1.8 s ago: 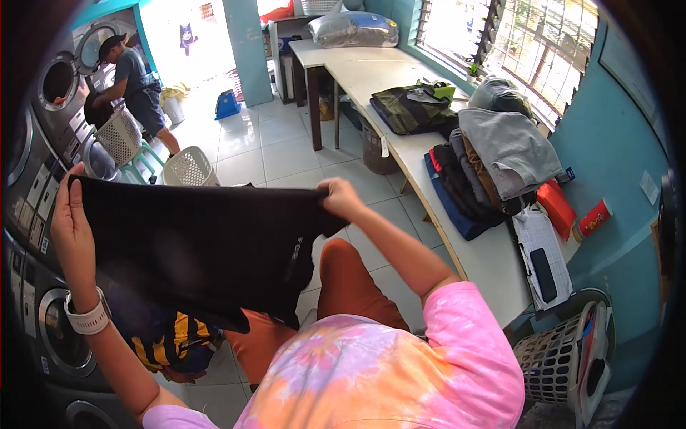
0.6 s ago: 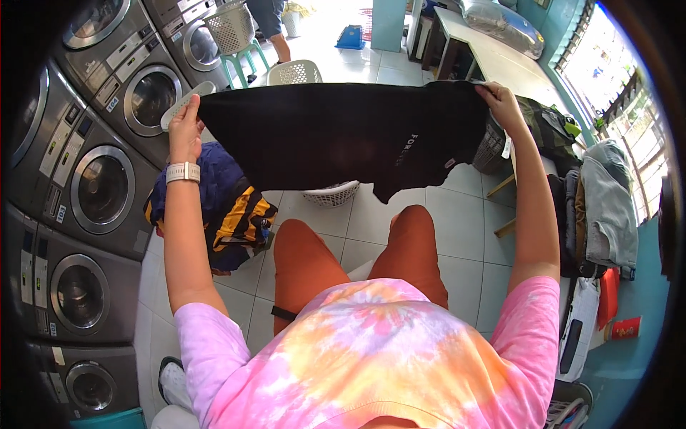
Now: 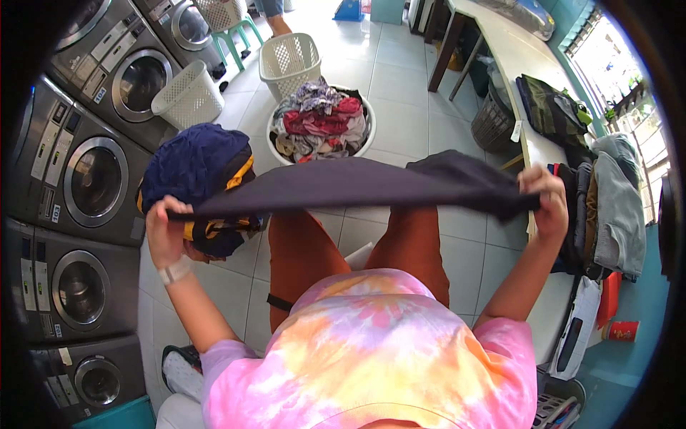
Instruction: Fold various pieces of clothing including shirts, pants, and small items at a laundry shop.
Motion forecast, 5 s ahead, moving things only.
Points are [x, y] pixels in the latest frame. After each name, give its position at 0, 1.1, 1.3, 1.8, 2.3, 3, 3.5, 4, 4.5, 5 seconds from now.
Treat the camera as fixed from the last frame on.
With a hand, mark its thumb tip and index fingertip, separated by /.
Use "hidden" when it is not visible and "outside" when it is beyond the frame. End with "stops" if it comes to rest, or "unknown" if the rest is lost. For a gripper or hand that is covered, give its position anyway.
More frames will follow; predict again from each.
black T-shirt with white lettering: [359, 186] [351, 210] [346, 151] [360, 229] [364, 231] [371, 234] [378, 232] [364, 226] [356, 228] [361, 238]
left hand: [158, 213]/[173, 211] [230, 207]/[240, 203] [198, 176]/[207, 171] [245, 253]/[246, 246] [263, 243]/[258, 238] [402, 210]/[391, 201] [401, 205]/[405, 200] [309, 220]/[317, 213] [260, 226]/[259, 224] [278, 203]/[275, 211]
right hand: [546, 203]/[525, 187] [464, 152]/[458, 157] [489, 120]/[483, 115] [477, 234]/[469, 229] [473, 247]/[466, 240] [419, 195]/[425, 186] [446, 196]/[444, 187] [451, 219]/[441, 216] [447, 214]/[449, 208] [430, 185]/[441, 192]

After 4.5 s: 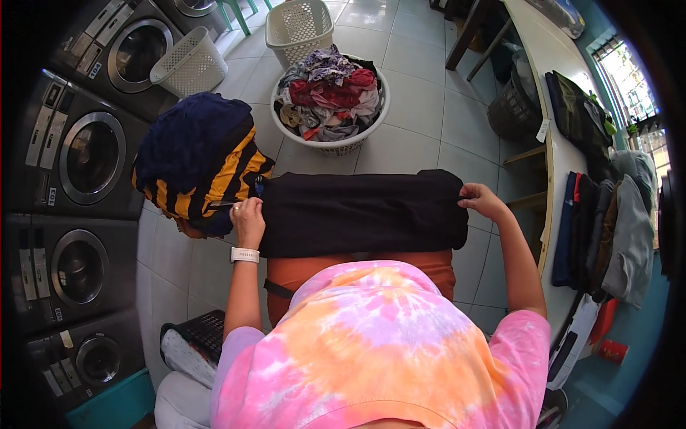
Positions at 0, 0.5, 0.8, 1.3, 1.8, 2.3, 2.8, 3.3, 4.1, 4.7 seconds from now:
black T-shirt with white lettering: [362, 212] [366, 219] [364, 220] [362, 206] [361, 210] [364, 220] [366, 216] [361, 217] [335, 214] [365, 218]
left hand: [260, 205]/[260, 202] [281, 177]/[277, 185] [284, 167]/[283, 169] [264, 164]/[260, 160] [245, 205]/[249, 197] [259, 213]/[259, 209] [266, 218]/[260, 210] [266, 216]/[260, 209] [224, 207]/[226, 198] [319, 221]/[309, 194]
right hand: [459, 205]/[462, 199] [442, 170]/[453, 178] [442, 170]/[446, 181] [453, 145]/[451, 150] [486, 184]/[489, 174] [471, 197]/[472, 201] [485, 182]/[486, 188] [370, 181]/[369, 180] [340, 176]/[348, 175] [340, 174]/[345, 173]

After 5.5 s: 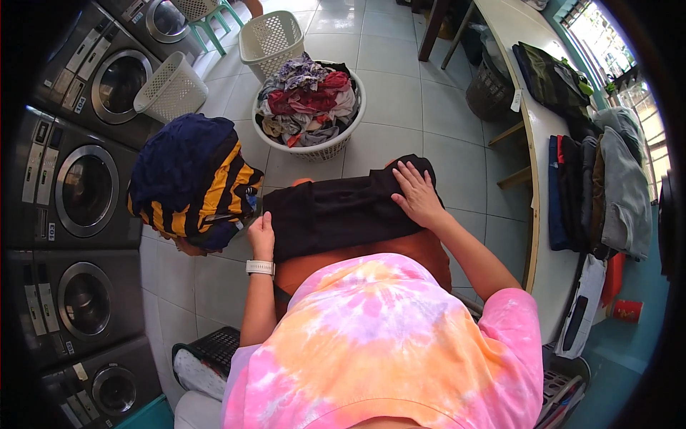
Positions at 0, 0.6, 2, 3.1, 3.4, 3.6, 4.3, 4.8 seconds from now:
black T-shirt with white lettering: [348, 211] [353, 204] [403, 200] [413, 188] [414, 187] [418, 186] [537, 37] [557, 78]
left hand: [267, 211]/[268, 225] [277, 197]/[275, 187] [387, 188]/[374, 183] [409, 232]/[424, 228] [406, 236]/[420, 232] [391, 236]/[399, 232] [297, 240]/[290, 219] [290, 237]/[287, 219]
right hand: [394, 193]/[397, 169] [377, 206]/[374, 189] [427, 170]/[422, 164] [448, 159]/[427, 162] [444, 162]/[424, 165] [432, 183]/[415, 186] [553, 46]/[538, 37] [568, 96]/[559, 86]

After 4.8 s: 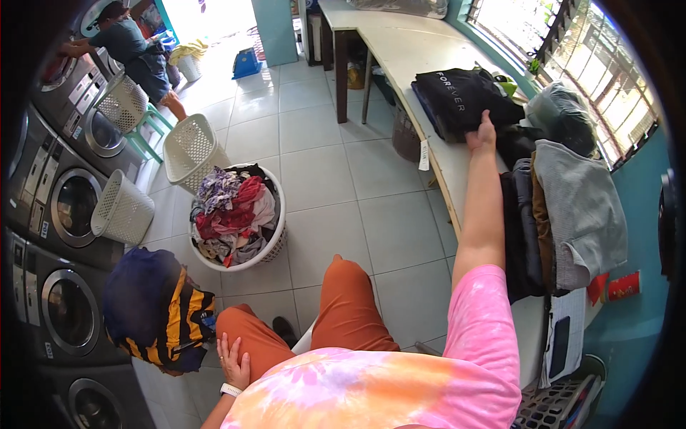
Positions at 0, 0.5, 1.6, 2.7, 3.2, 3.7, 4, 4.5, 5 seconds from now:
navy blue shorts: [141, 292] [141, 292] [131, 287] [217, 343] [173, 273] [179, 345] [201, 300] [191, 304] [268, 316]
left hand: [247, 356]/[239, 340] [251, 353]/[242, 339] [106, 295]/[109, 298] [115, 359]/[112, 347] [92, 316]/[81, 305] [58, 277]/[49, 269] [87, 310]/[79, 306] [102, 353]/[83, 353] [140, 271]/[138, 264]
right hand: [486, 108]/[474, 101] [457, 97]/[489, 92] [503, 113]/[498, 93] [317, 342]/[321, 313] [251, 168]/[263, 152] outside [300, 288]/[314, 264] [336, 249]/[347, 204] [279, 230]/[266, 222]

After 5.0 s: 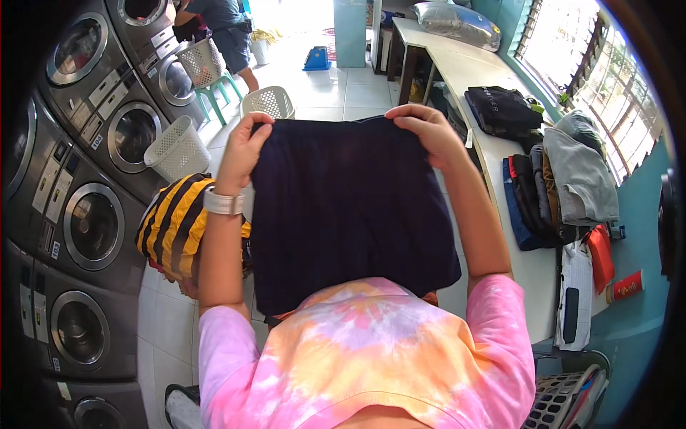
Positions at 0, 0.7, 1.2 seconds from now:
navy blue shorts: [348, 209] [333, 207] [354, 175]
left hand: [275, 127]/[276, 122] [311, 168]/[303, 161] [354, 182]/[337, 144]
right hand: [399, 121]/[391, 117] [369, 191]/[371, 175] [352, 172]/[346, 152]

